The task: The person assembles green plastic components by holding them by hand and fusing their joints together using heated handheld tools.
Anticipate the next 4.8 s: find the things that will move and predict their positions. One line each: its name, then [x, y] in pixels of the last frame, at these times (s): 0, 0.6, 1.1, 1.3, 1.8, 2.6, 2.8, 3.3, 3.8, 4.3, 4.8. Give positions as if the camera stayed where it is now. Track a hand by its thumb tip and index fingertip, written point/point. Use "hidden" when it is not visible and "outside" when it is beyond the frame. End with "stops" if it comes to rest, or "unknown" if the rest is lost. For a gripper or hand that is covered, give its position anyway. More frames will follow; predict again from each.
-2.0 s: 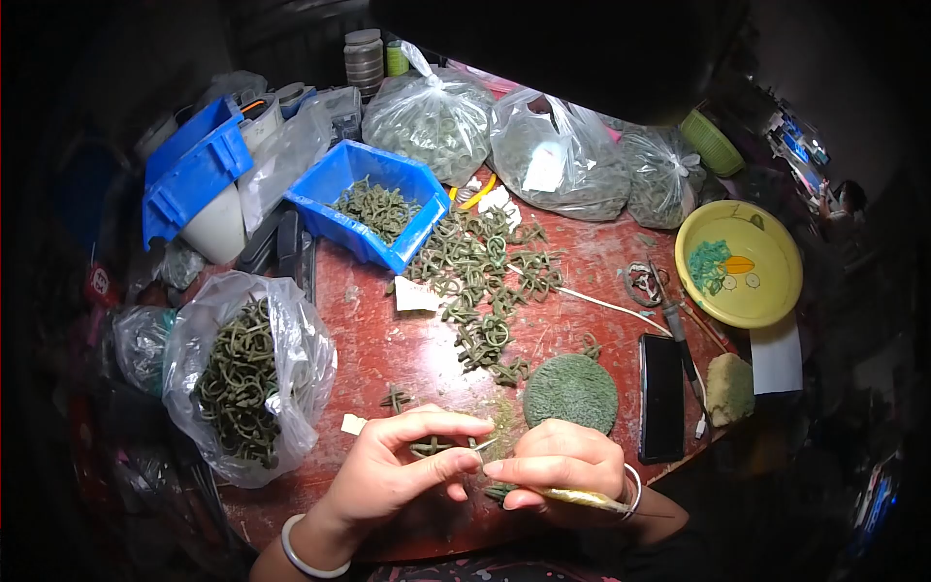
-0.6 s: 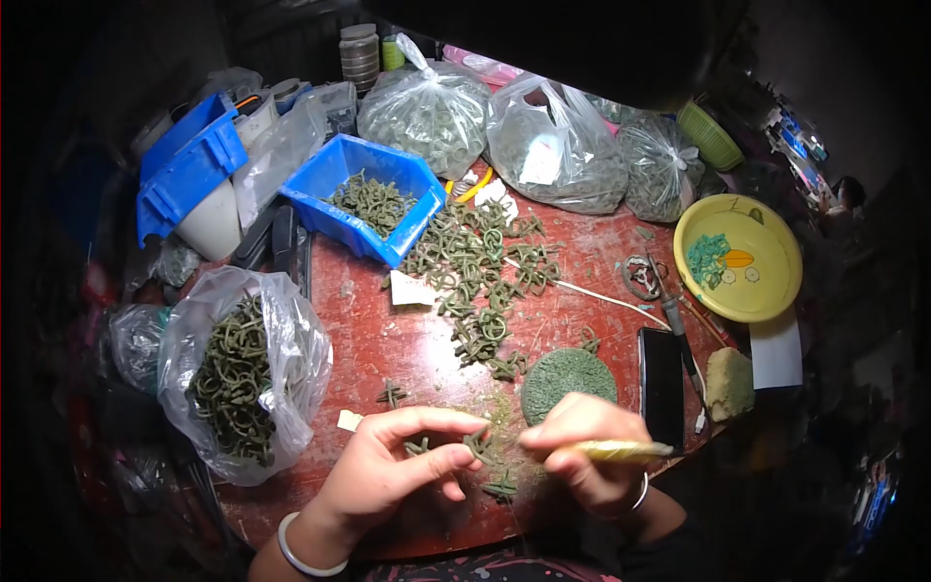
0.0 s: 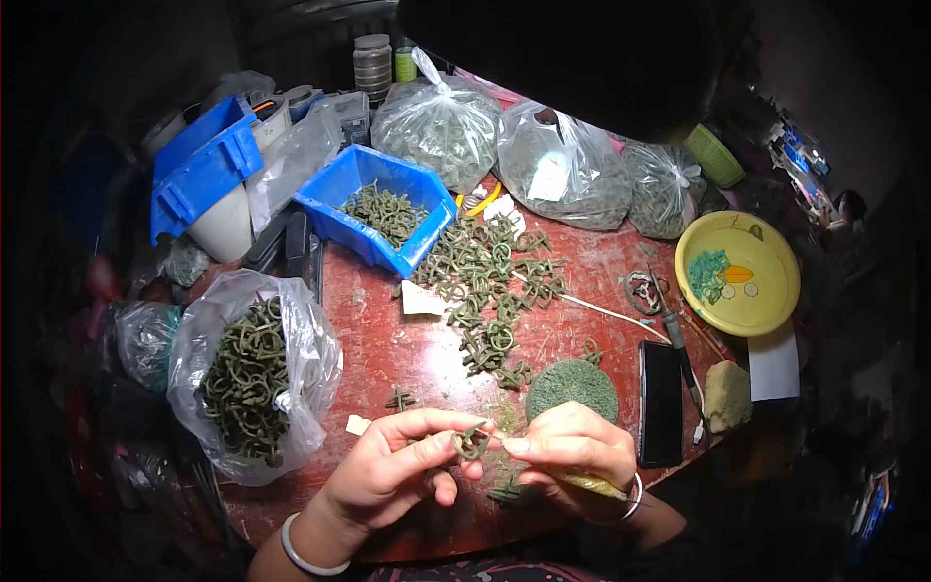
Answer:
yellow-wrapped hand tool: [577, 477] [568, 474] [560, 466] [559, 466] [579, 469] [607, 438] [572, 466] [581, 469] [590, 447] [587, 471] [606, 436]
handful of green plastic pieces: [417, 442] [421, 444] [432, 452] [432, 449] [431, 451] [433, 452] [444, 465] [440, 457] [426, 450] [438, 465] [425, 449]
green plastic ring piece: [470, 442] [466, 447] [479, 459] [487, 451] [481, 443] [484, 445] [465, 441] [457, 442] [471, 455] [464, 448] [476, 454]
left hand: [446, 437]/[478, 423] [458, 445]/[480, 426] [468, 458]/[490, 439] [468, 455]/[491, 436] [478, 463]/[490, 425] [475, 457]/[489, 417] [438, 427]/[483, 409] [436, 422]/[478, 418] [460, 442]/[485, 434] [430, 426]/[484, 425] [465, 451]/[486, 428]
right hand: [513, 482]/[516, 447] [508, 479]/[503, 447] [507, 455]/[500, 431] [508, 455]/[503, 432] [518, 476]/[525, 441] [553, 450]/[552, 427] [518, 476]/[517, 442] [522, 467]/[525, 438] [528, 467]/[529, 441] [521, 485]/[525, 457] [539, 450]/[551, 418]

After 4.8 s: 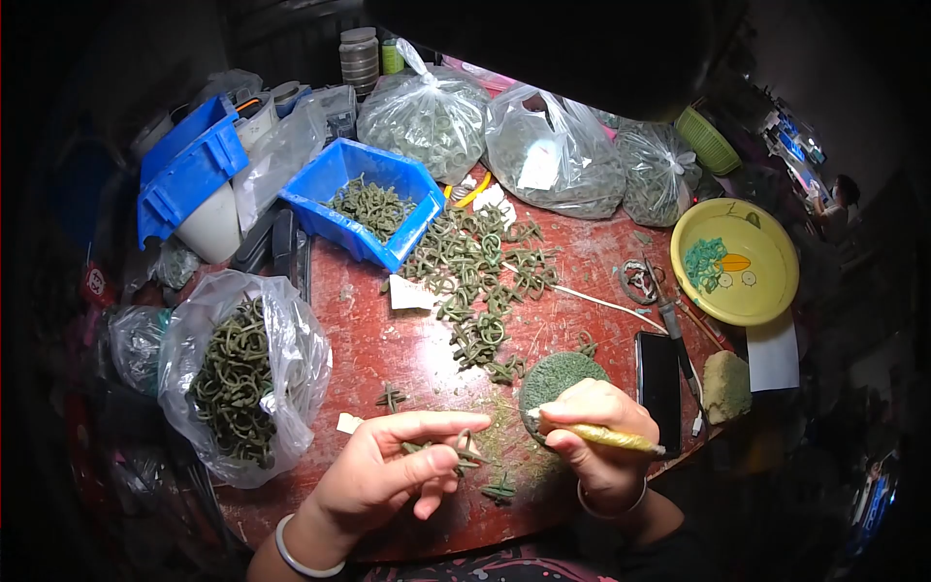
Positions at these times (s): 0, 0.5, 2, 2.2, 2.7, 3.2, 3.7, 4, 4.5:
yellow-wrapped hand tool: [599, 434] [595, 456] [564, 478] [587, 450] [583, 445] [560, 471] [565, 469] [553, 482] [558, 479]
green plastic ring piece: [465, 453] [466, 445] [471, 441] [468, 440] [466, 446] [448, 437] [446, 435] [447, 434] [449, 426]
left hand: [454, 451]/[476, 425] [472, 471]/[483, 432] [454, 462]/[473, 425] [459, 458]/[473, 418] [467, 468]/[477, 420] [445, 456]/[453, 414] [440, 454]/[455, 415] [441, 455]/[452, 412] [452, 447]/[453, 401]
right hand: [530, 449]/[542, 416] [526, 466]/[531, 441] [503, 485]/[500, 452] [533, 461]/[533, 431] [540, 462]/[528, 444] [514, 480]/[511, 442] [517, 481]/[510, 441] [512, 488]/[503, 450] [513, 490]/[499, 458]

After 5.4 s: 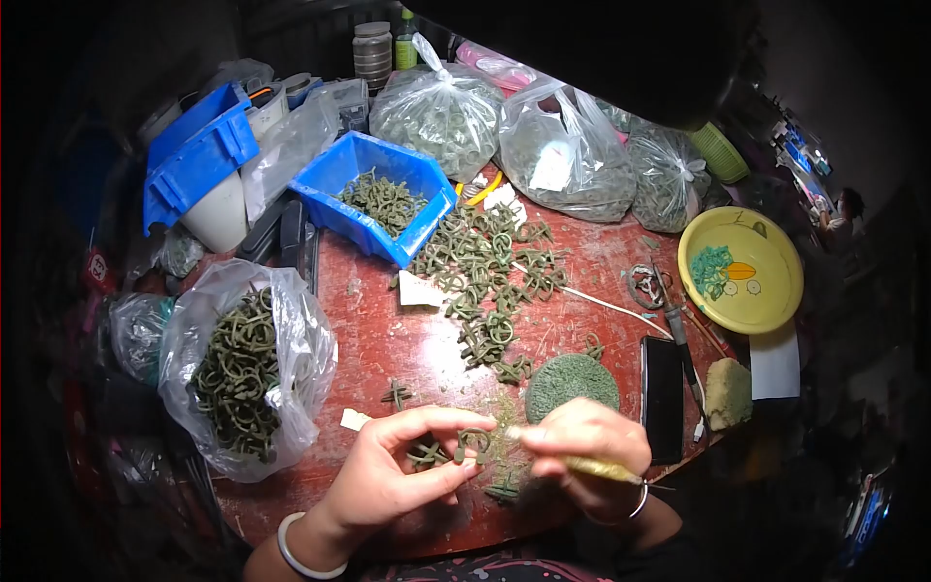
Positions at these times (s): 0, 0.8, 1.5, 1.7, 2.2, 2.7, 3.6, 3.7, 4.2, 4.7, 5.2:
yellow-wrapped hand tool: [586, 464] [521, 408] [530, 432] [539, 425] [544, 448] [570, 438] [552, 446] [563, 432] [582, 444] [593, 426] [581, 431]
handful of green plastic pieces: [426, 455] [404, 454] [420, 440] [426, 443] [424, 446] [405, 436] [430, 452] [416, 439] [409, 434] [422, 448] [419, 444]
green plastic ring piece: hidden hidden [486, 450] [482, 450] [469, 436] [449, 419] [481, 446] [464, 433] [462, 420] [474, 440] [480, 447]
small cluster of green plastic pieces: [486, 339] [463, 401] [482, 398] stops
left hand: [471, 472]/[487, 424] [419, 402]/[430, 418] [463, 441]/[468, 434] [471, 456]/[470, 443] [471, 452]/[474, 424] [450, 447]/[462, 403] [477, 470]/[491, 432] [470, 456]/[482, 416] [459, 443]/[469, 399] [472, 466]/[490, 423] [459, 453]/[483, 420]
right hand: [519, 462]/[520, 428] [495, 390]/[492, 373] [492, 441]/[488, 421] [497, 439]/[491, 412] [497, 445]/[488, 423] [504, 433]/[512, 404] [498, 440]/[493, 415] [512, 429]/[514, 389] [522, 443]/[517, 424] [533, 439]/[525, 424] [523, 462]/[513, 424]

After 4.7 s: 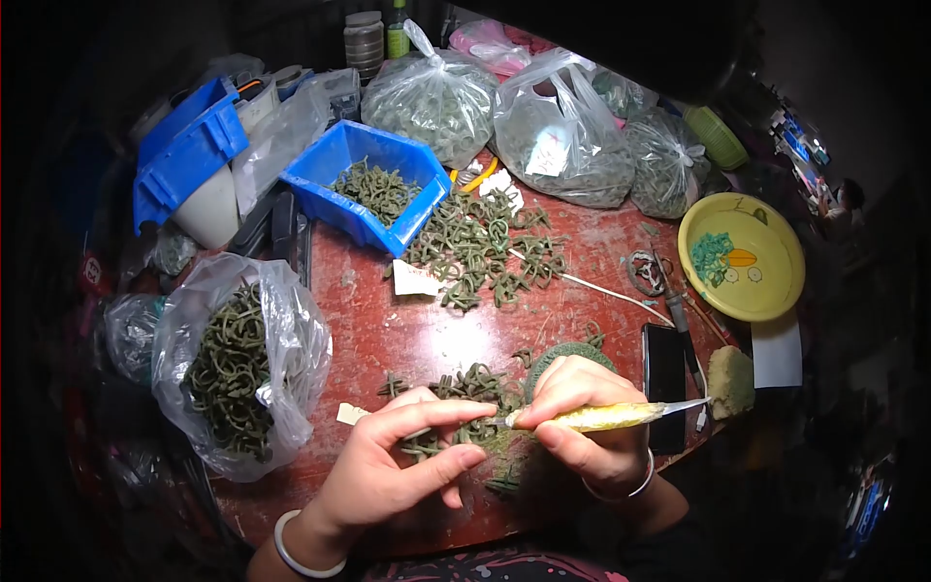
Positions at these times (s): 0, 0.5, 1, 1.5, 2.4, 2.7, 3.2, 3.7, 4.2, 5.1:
yellow-wrapped hand tool: [596, 418] [584, 424] [576, 439] [589, 453] [563, 485] [594, 466] [562, 443] [599, 457] [570, 475] [579, 455]
handful of green plastic pieces: [419, 444] [416, 439] [410, 427] [417, 432] [410, 432] [404, 429] [429, 444] [411, 433] [400, 425] [415, 432]
green plastic ring piece: [473, 434] [479, 441] [469, 418] [464, 431] [456, 423] [453, 422] [480, 441] [459, 425] [447, 413] [462, 433]
left hand: [471, 461]/[489, 416] [457, 447]/[482, 413] [447, 430]/[470, 393] [457, 459]/[472, 401] [432, 451]/[461, 399] [432, 445]/[456, 402] [484, 463]/[484, 428] [454, 451]/[469, 400] [438, 440]/[458, 388] [463, 455]/[473, 407]
right hand: [533, 432]/[525, 416] [524, 457]/[513, 417] [508, 439]/[506, 407] [516, 442]/[521, 403] [502, 491]/[492, 452] [524, 474]/[516, 429] [502, 435]/[496, 413] [561, 489]/[534, 412] [501, 474]/[509, 429] [500, 461]/[511, 430]

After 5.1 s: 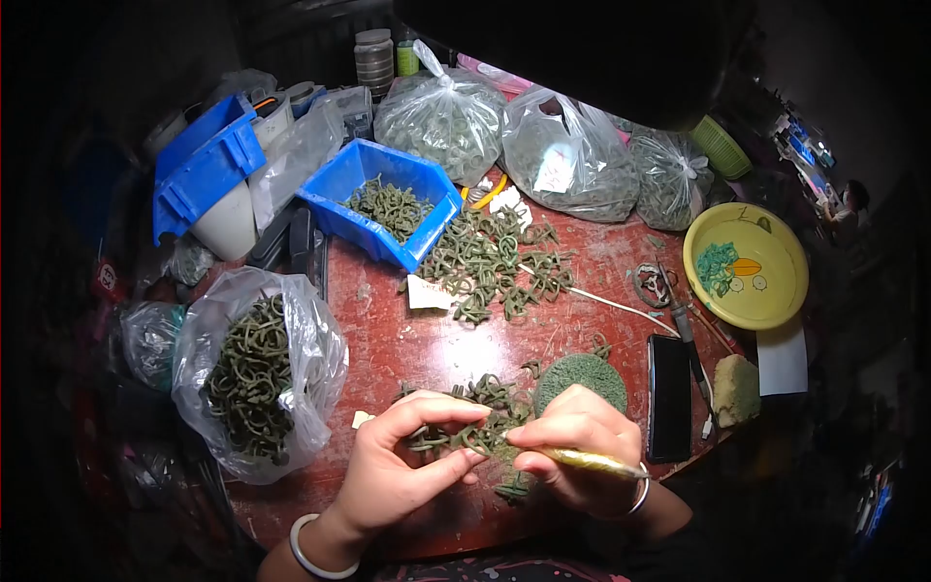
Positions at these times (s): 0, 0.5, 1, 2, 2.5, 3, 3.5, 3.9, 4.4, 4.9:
yellow-wrapped hand tool: [582, 458] [587, 449] [601, 426] [587, 442] [583, 446] [577, 468] [568, 466] [566, 463] [515, 449] [568, 421]
handful of green plastic pieces: [428, 436] [430, 440] [426, 438] [431, 452] [437, 451] [434, 464] [432, 464] [435, 467] [420, 443] [424, 426]
green plastic ring piece: [473, 438] [478, 440] [468, 435] [457, 425] [453, 431] [460, 441] [463, 442] [472, 440] hidden hidden
left hand: [473, 459]/[483, 414] [475, 461]/[486, 421] [469, 453]/[477, 407] [423, 413]/[468, 399] [423, 399]/[473, 411] [436, 402]/[491, 426] [434, 399]/[491, 429] [439, 403]/[492, 426] [419, 406]/[446, 409] [467, 431]/[467, 400]
right hand: [508, 463]/[518, 434] [516, 464]/[520, 439] [539, 441]/[539, 415] [513, 451]/[517, 420] [515, 442]/[523, 407] [512, 468]/[504, 434] [503, 472]/[500, 444] [506, 453]/[502, 427] [506, 442]/[487, 423] [523, 413]/[517, 402]

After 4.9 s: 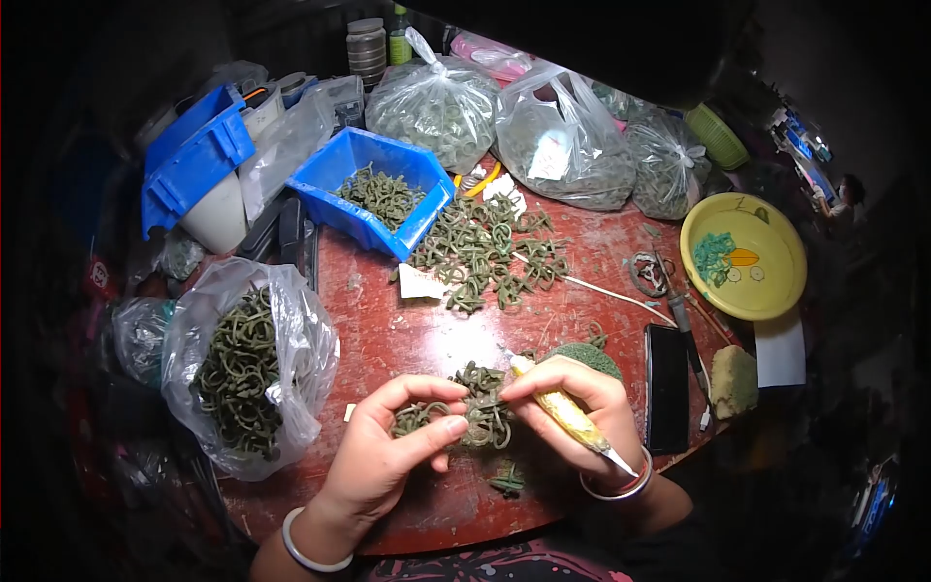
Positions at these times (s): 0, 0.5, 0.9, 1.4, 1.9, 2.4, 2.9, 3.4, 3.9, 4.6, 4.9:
yellow-wrapped hand tool: [564, 413] [558, 432] [541, 429] [571, 412] [583, 446] [571, 446] [589, 415] [594, 407] [571, 441] [575, 428] [587, 429]
handful of green plastic pieces: [416, 419] [418, 440] [404, 432] [399, 425] [405, 430] [421, 438] [417, 438] [411, 422] stops
green plastic ring piece: [492, 413] [486, 421] [477, 417] [497, 400] [466, 419] [475, 420] [480, 420] [462, 432] [454, 433] [458, 418] [454, 412]
left hand: [461, 424]/[460, 392] [473, 440]/[470, 425] [452, 420]/[446, 408] [444, 413]/[439, 405] [447, 426]/[441, 419] [464, 441]/[455, 424] [467, 443]/[460, 427] [443, 430]/[452, 409] [436, 426]/[453, 407] [441, 428]/[462, 398] [448, 433]/[459, 392]
right hand: [518, 405]/[512, 393] [513, 424]/[503, 410] [489, 442]/[498, 398] [523, 406]/[525, 390] [564, 473]/[515, 396] [508, 452]/[502, 424] [530, 430]/[515, 413] [546, 416]/[531, 394] [504, 454]/[493, 428] [511, 441]/[503, 412] [521, 438]/[521, 409]

